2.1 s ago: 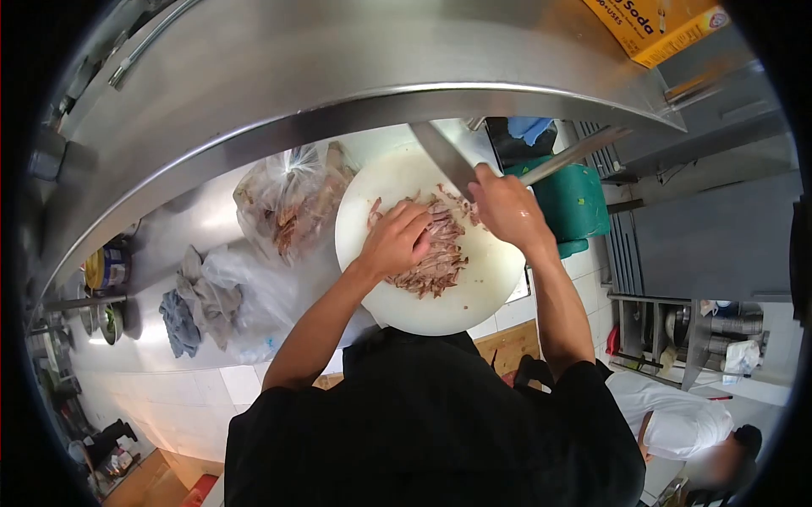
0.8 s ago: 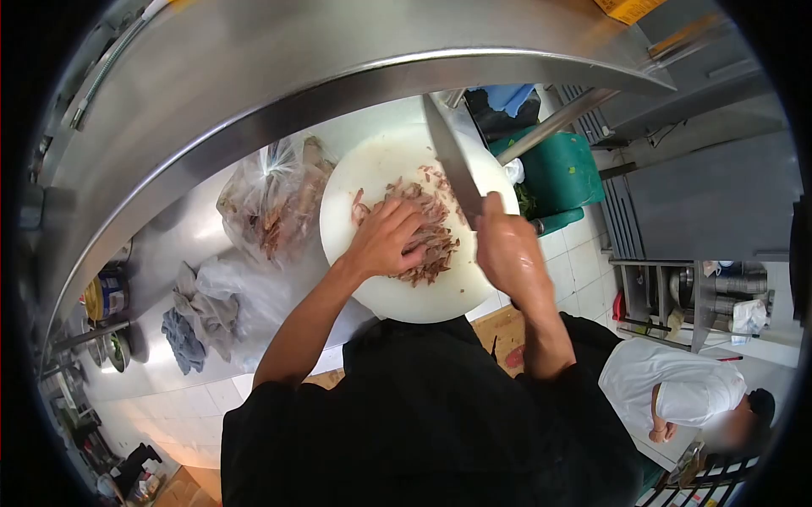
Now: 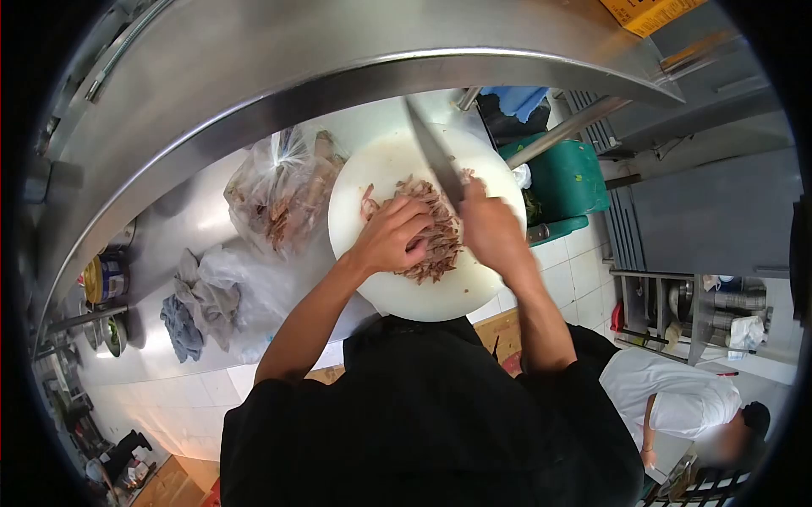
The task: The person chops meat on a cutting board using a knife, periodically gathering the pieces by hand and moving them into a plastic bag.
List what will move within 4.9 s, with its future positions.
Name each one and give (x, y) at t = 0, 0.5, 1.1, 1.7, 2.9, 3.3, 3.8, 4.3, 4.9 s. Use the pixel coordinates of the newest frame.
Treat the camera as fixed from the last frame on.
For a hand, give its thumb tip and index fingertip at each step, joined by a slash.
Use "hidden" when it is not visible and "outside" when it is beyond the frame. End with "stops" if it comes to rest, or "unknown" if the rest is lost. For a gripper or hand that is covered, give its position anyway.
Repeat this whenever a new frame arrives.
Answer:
large chef's knife: (441, 167) (411, 165) (432, 153) (401, 165) (457, 184) (446, 189) (469, 170) (463, 161) (472, 184)
left hand: (421, 240)/(429, 225) (414, 233)/(415, 213) (414, 233)/(415, 216) (413, 231)/(416, 215) (422, 255)/(430, 228) (423, 255)/(429, 225) (423, 255)/(427, 228) (422, 256)/(426, 229) (434, 274)/(443, 231)
right hand: (460, 211)/(467, 201) (448, 198)/(448, 184) (458, 179)/(467, 172) (432, 183)/(435, 171) (482, 209)/(490, 202) (472, 220)/(478, 212) (488, 208)/(499, 203) (477, 202)/(489, 195) (499, 208)/(507, 205)

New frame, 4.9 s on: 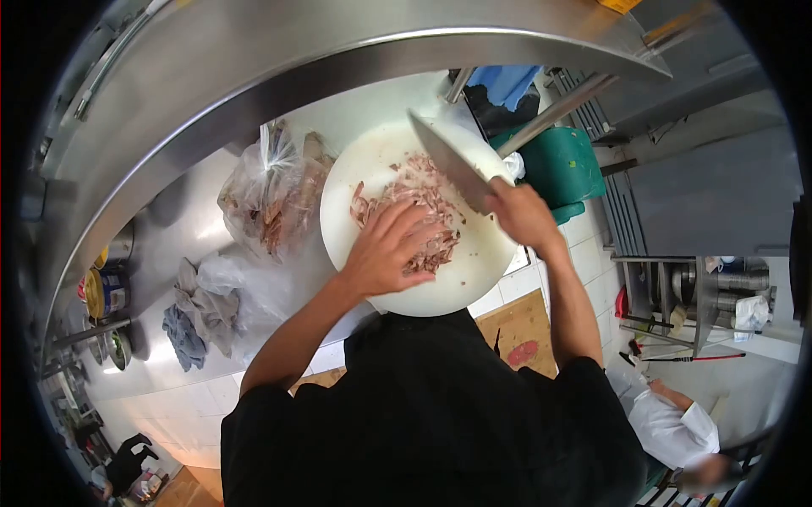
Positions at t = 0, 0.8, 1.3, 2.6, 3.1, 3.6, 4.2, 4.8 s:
large chef's knife: (462, 175) (489, 209) (472, 187) (491, 156) (427, 162) (418, 169) (432, 133) (383, 160)
left hand: (429, 268)/(435, 224) (433, 241)/(429, 199) (416, 230)/(418, 215) (413, 232)/(417, 217) (412, 230)/(414, 208) (413, 230)/(411, 209) stops
right hand: (490, 197)/(499, 195) (510, 245)/(517, 240) (490, 226)/(499, 219) (501, 195)/(511, 191) (455, 204)/(465, 199) (446, 199)/(455, 194) (454, 162)/(464, 158) (422, 176)/(429, 166)

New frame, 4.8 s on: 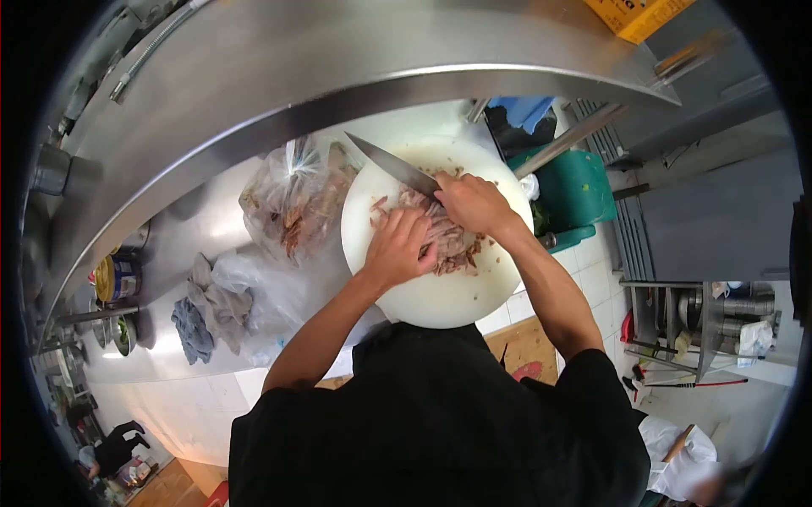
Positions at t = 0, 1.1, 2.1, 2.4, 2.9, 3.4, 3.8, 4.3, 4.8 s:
large chef's knife: (406, 174) (389, 180) (523, 226) (493, 217) (496, 198) (512, 207) (489, 241) (498, 232) (483, 232)
pile of sliced cooked meat: (434, 229) (434, 229) (438, 245) (431, 242) stops
left hand: (429, 244)/(427, 221) (427, 247)/(427, 226) (432, 236)/(426, 208) (429, 256)/(436, 233) (428, 260)/(434, 242) (445, 283)/(458, 273) (445, 280)/(449, 273) (438, 278)/(446, 273) (430, 280)/(440, 272)
right hand: (442, 192)/(450, 183) (424, 194)/(429, 184) (540, 263)/(542, 264) (519, 265)/(528, 259) (516, 252)/(525, 244) (531, 251)/(542, 250) (506, 281)/(513, 280) (512, 286)/(519, 282) (489, 285)/(500, 278)

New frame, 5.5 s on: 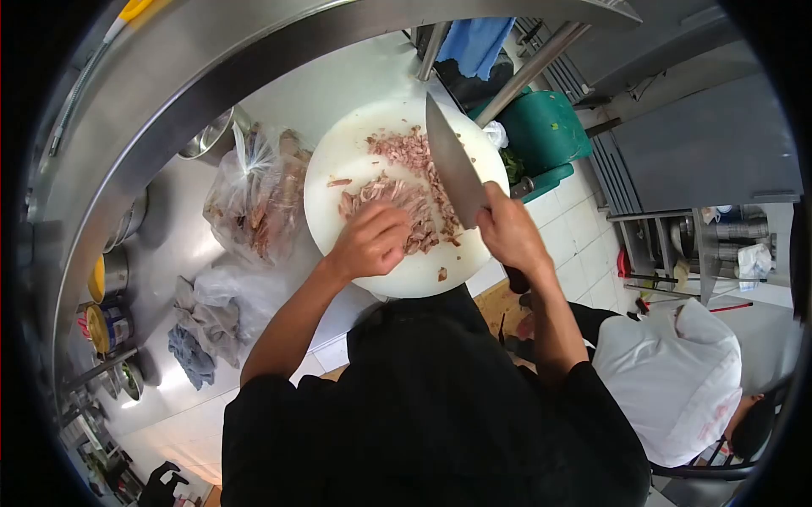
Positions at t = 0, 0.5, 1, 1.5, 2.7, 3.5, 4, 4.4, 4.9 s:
large chef's knife: (459, 175) (424, 162) (412, 138) (402, 130) (350, 141) (429, 127) (455, 186) (410, 176) (409, 162)
left hand: (397, 242)/(406, 230) (396, 232)/(401, 213) (396, 228)/(402, 209) (395, 229)/(398, 213) (397, 231)/(398, 215) (369, 210)/(366, 197) (386, 203)/(381, 191) (394, 221)/(398, 209) (390, 227)/(395, 218)
right hand: (480, 209)/(487, 202) (452, 190)/(462, 181) (447, 171)/(460, 166) (436, 161)/(451, 154) (400, 161)/(404, 145) (464, 155)/(465, 148) (485, 221)/(493, 216) (447, 216)/(451, 205) (443, 190)/(456, 182)

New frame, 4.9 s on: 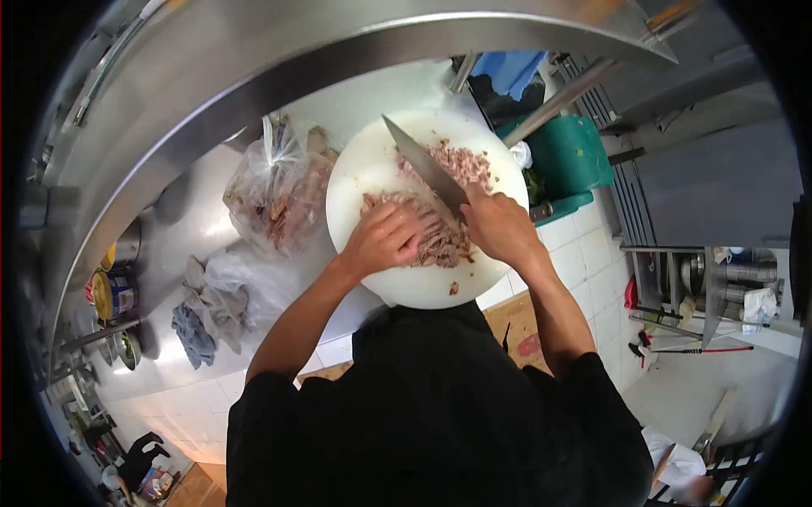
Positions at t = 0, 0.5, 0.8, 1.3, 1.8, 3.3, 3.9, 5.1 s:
large chef's knife: (435, 176) (441, 152) (419, 176) (407, 164) (404, 164) (551, 171) (471, 188) (447, 180)
pile of sliced cooked meat: (420, 226) (420, 226) (420, 226) (420, 226) (420, 226) (425, 205) (422, 214) (422, 214)
left hand: (409, 237)/(415, 229) (407, 235)/(413, 227) (403, 238)/(410, 229) (404, 236)/(410, 226) (406, 235)/(411, 226) (452, 234)/(437, 187) (417, 238)/(420, 224) (430, 299)/(445, 292)
right hand: (465, 208)/(479, 201) (473, 196)/(483, 184) (452, 201)/(460, 191) (445, 186)/(453, 175) (442, 181)/(452, 171) (565, 213)/(570, 214) (486, 252)/(494, 241) (471, 206)/(474, 197)

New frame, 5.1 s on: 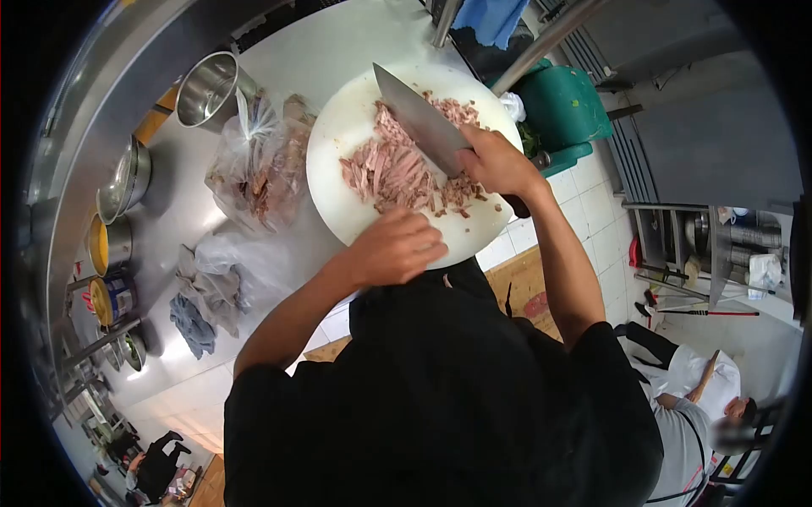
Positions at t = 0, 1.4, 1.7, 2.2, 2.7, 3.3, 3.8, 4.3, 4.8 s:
large chef's knife: (431, 131) (502, 139) (394, 106) (355, 102) (341, 141) (331, 117) (326, 150) (319, 168) (313, 128)
left hand: (423, 259)/(438, 250) (391, 191)/(389, 170) (394, 189)/(387, 171) (391, 190)/(386, 169) stops
right hand: (460, 156)/(463, 146) (528, 181)/(530, 176) (442, 124)/(445, 111) (415, 126)/(412, 112) (384, 143)/(388, 128) (383, 119)/(386, 104) (363, 146)/(362, 132) (358, 156)/(360, 143) (355, 119)/(359, 106)

